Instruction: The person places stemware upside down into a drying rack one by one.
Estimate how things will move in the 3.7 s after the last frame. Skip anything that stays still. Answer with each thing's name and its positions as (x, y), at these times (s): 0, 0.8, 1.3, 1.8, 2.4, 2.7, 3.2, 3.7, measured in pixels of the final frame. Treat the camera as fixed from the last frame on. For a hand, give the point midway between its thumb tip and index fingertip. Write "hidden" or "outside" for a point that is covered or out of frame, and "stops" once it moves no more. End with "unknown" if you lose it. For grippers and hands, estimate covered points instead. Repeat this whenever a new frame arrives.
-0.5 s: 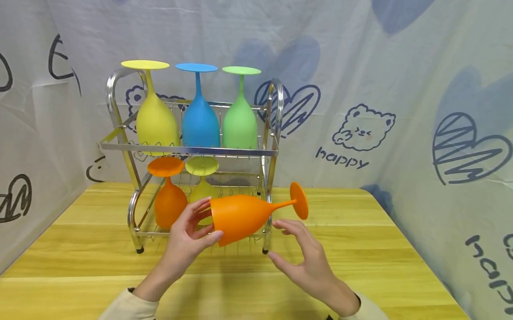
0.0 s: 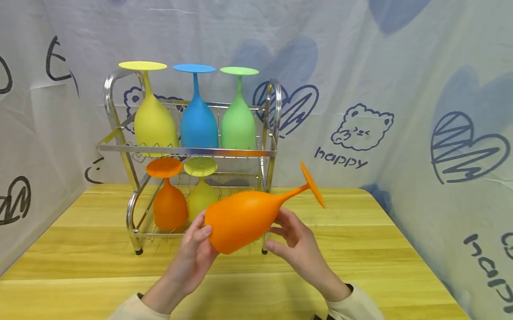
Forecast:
orange plastic wine glass: (248, 218) (258, 218) (261, 212) (255, 205) (240, 202) (236, 199) stops
left hand: (217, 212) (202, 205) (133, 189) (139, 198) stops
right hand: (263, 219) (258, 213) (259, 210) (252, 204) (240, 201) (236, 199) (237, 192) (238, 192)

